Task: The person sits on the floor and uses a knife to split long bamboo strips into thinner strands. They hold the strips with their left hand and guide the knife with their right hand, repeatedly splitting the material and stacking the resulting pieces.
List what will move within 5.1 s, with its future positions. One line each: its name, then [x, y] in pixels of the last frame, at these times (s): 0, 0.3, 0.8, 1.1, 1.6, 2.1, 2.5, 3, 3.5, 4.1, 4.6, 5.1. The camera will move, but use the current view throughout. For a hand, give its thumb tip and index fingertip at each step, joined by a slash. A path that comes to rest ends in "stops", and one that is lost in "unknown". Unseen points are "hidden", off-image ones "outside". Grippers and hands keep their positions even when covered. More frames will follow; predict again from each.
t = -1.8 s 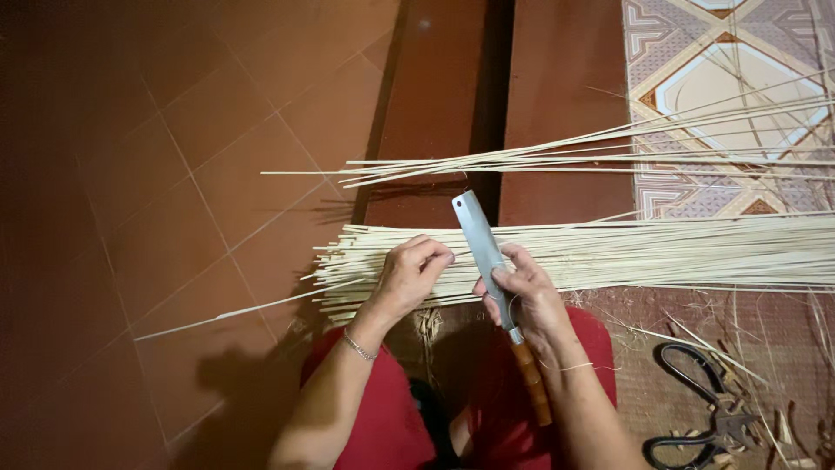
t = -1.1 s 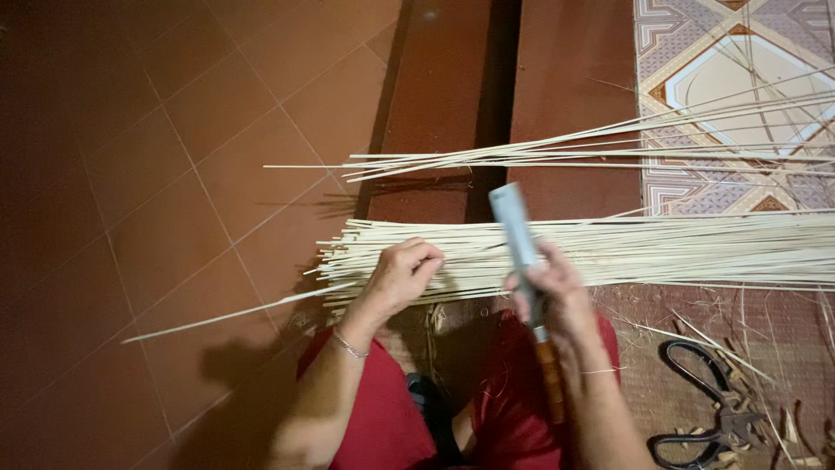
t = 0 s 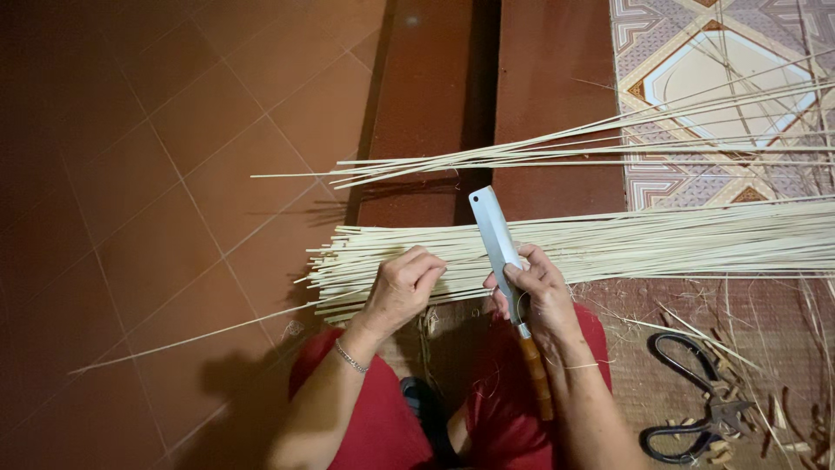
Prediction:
knife with wooden handle: [513, 299] [504, 304] [510, 300] [527, 299] [502, 307] [520, 300] [527, 299] [531, 298] [517, 299] [550, 296] [573, 293] [593, 292]
long thin bamboo strip: [457, 264] [467, 263] [471, 262] [472, 264] [466, 268] [471, 268] [469, 265] [457, 267] [459, 268] [421, 272] [402, 272] [403, 273]
left hand: [442, 268]/[443, 268] [443, 269]/[445, 269] [439, 276]/[441, 278] [422, 276]/[425, 275] [438, 277]/[439, 273] [436, 278]/[435, 277] [414, 280]/[414, 279] [414, 278]/[416, 274] [431, 277]/[432, 277] [394, 279]/[396, 279] [369, 277]/[370, 276] [347, 276]/[349, 277]
right hand: [510, 265]/[509, 254] [499, 270]/[502, 258] [508, 267]/[506, 261] [526, 263]/[528, 256] [497, 272]/[498, 265] [518, 266]/[520, 259] [526, 266]/[529, 257] [529, 262]/[530, 255] [515, 266]/[517, 257] [550, 257]/[553, 250] [577, 255]/[583, 247] [602, 255]/[603, 247]

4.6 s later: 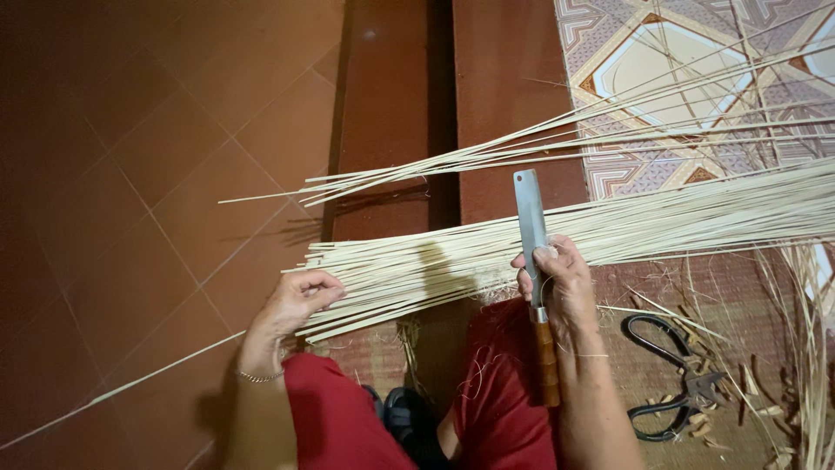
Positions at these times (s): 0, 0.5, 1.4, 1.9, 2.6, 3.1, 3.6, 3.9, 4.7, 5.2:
knife with wooden handle: [538, 287] [557, 284] [606, 289] [573, 281] [465, 274] [466, 280] [440, 296] [439, 294] [470, 278] [478, 277]
long thin bamboo strip: [372, 285] [373, 286] [215, 135] outside [422, 215] [436, 219] [449, 221] [454, 229] [470, 227] [472, 226]
left hand: [341, 293]/[342, 291] [319, 294]/[321, 295] [198, 147]/[202, 151] outside [337, 245]/[343, 239] [376, 234]/[375, 225] [399, 259]/[402, 255] [401, 266]/[400, 265] [381, 274]/[383, 272] [359, 275]/[361, 270]
right hand: [538, 250]/[542, 242] [561, 248]/[562, 240] [624, 254]/[610, 252] [582, 243]/[570, 210] [456, 230]/[450, 206] [458, 244]/[454, 215] [428, 265]/[422, 245] [429, 266]/[425, 256] [463, 244]/[465, 234] [471, 240]/[473, 231]

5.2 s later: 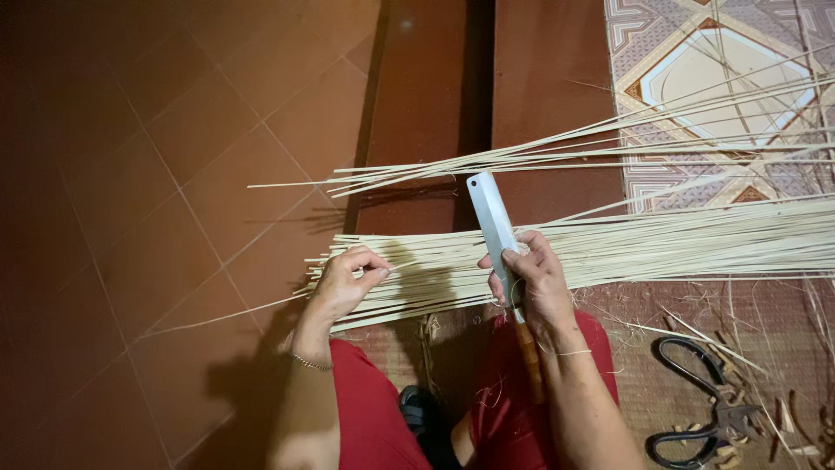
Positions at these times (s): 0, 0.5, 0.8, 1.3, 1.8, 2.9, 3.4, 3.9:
knife with wooden handle: [511, 287] [481, 298] [498, 292] [513, 288] [484, 299] [488, 296] [513, 288] [497, 297]
long thin bamboo strip: [509, 234] [507, 231] [503, 235] [502, 237] [502, 236] [502, 239] [506, 236] [489, 240]
left hand: [387, 273]/[390, 268] [440, 265]/[438, 267] [430, 268]/[431, 269] [395, 274]/[395, 276] [431, 271]/[432, 271] [440, 273]/[441, 273] [421, 275]/[422, 276] [429, 272]/[433, 270]
right hand: [508, 248]/[510, 239] [472, 266]/[476, 257] [491, 256]/[495, 251] [509, 248]/[510, 239] [475, 263]/[478, 256] [480, 260]/[483, 254] [509, 250]/[513, 244] [488, 261]/[483, 242]

